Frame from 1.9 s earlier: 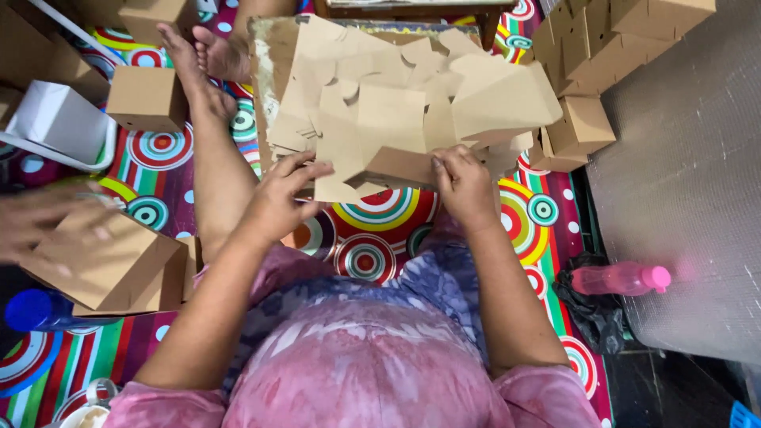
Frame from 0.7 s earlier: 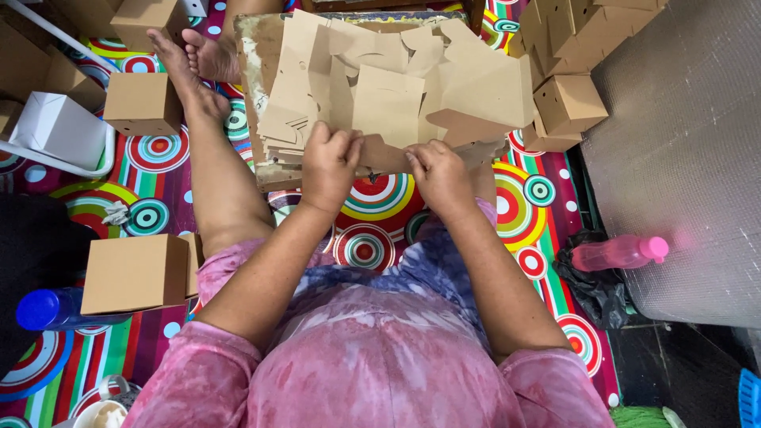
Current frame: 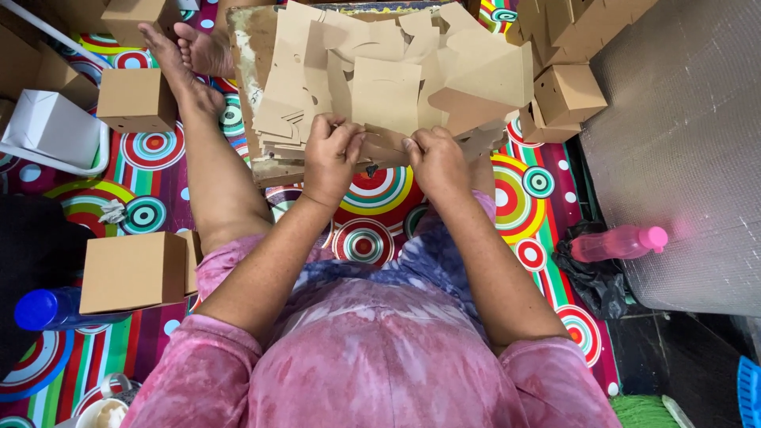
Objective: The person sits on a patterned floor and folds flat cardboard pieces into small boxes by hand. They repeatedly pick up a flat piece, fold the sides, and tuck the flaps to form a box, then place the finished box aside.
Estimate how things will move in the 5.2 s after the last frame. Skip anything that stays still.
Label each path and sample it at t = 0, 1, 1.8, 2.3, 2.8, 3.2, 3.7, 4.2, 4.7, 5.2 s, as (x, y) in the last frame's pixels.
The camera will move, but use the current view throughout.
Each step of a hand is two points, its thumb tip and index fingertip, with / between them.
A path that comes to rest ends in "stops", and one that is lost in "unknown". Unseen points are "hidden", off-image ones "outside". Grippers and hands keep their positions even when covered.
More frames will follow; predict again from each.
brown cardboard box blank: (390, 100) (399, 92) (409, 79) (408, 84) (423, 72) (464, 96) (475, 113) (392, 100) (406, 83) (416, 77)
left hand: (362, 133)/(361, 128) (378, 152)/(390, 134) (389, 142)/(375, 115) (352, 115)/(325, 76) (330, 96)/(327, 96) (358, 110)/(357, 100) (406, 123)/(427, 105) (348, 156)/(343, 153) (389, 124)/(378, 100) (395, 117)/(402, 97)
right hand: (408, 143)/(410, 146) (407, 158)/(399, 136) (426, 111)/(491, 60) (370, 133)/(380, 87) (439, 116)/(447, 105) (496, 151)/(490, 124) (482, 179)/(479, 168) (430, 155)/(438, 148) (424, 145)/(430, 136) (420, 116)/(423, 104)

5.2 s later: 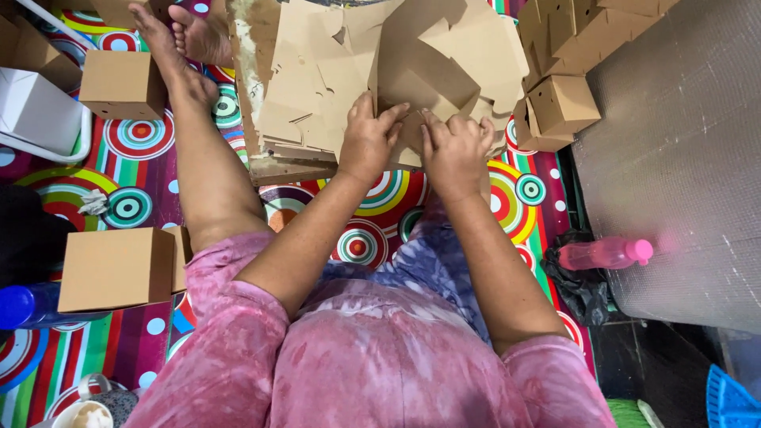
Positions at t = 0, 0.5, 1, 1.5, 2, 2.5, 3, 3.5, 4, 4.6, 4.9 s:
brown cardboard box blank: (422, 86) (417, 87) (410, 88) (402, 89) (407, 92) (418, 92) (423, 91) (413, 113) (424, 133) (412, 136) (411, 137)
left hand: (398, 125)/(406, 105) (367, 141)/(384, 109) (382, 128)/(382, 123) (377, 120)/(376, 111) (384, 126)/(384, 98) (385, 125)/(388, 121) (385, 139)/(408, 121) (370, 146)/(346, 117) (376, 143)/(342, 104) (374, 155)/(356, 129) (376, 158)/(357, 134)
right hand: (425, 127)/(428, 115) (421, 129)/(418, 115) (421, 136)/(426, 130) (415, 146)/(420, 138) (411, 149)/(416, 144) (407, 152)/(414, 144) (412, 133)/(415, 134) (403, 157)/(411, 136) (417, 169)/(420, 164) (407, 180)/(410, 185) (405, 185)/(404, 166)

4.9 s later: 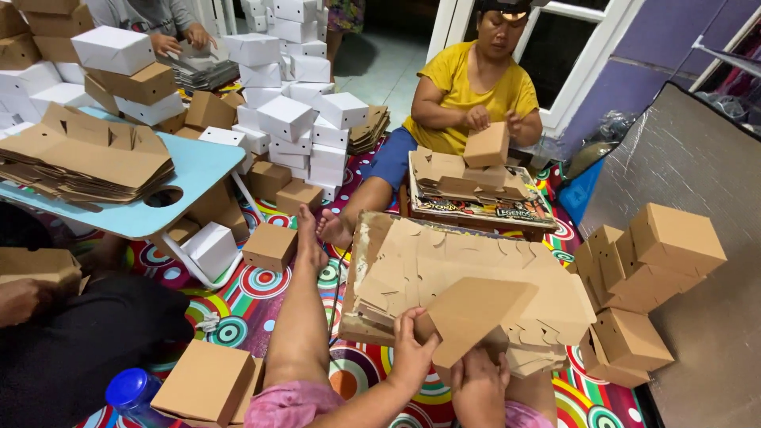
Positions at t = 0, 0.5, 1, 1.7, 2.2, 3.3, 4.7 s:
brown cardboard box blank: (470, 323) (465, 321) (473, 327) (463, 339) (432, 307) (448, 339) (423, 412)
left hand: (438, 334)/(425, 311) (433, 333)/(426, 307) (440, 335)/(427, 306) (444, 339)/(435, 325) (401, 305)/(408, 322) (398, 289)/(401, 295) (410, 380)/(415, 358)
right hand: (459, 367)/(461, 349) (449, 362)/(454, 346) (452, 360)/(455, 365) (439, 370)/(440, 355) (524, 346)/(522, 326) (497, 354)/(507, 350) (440, 406)/(447, 403)

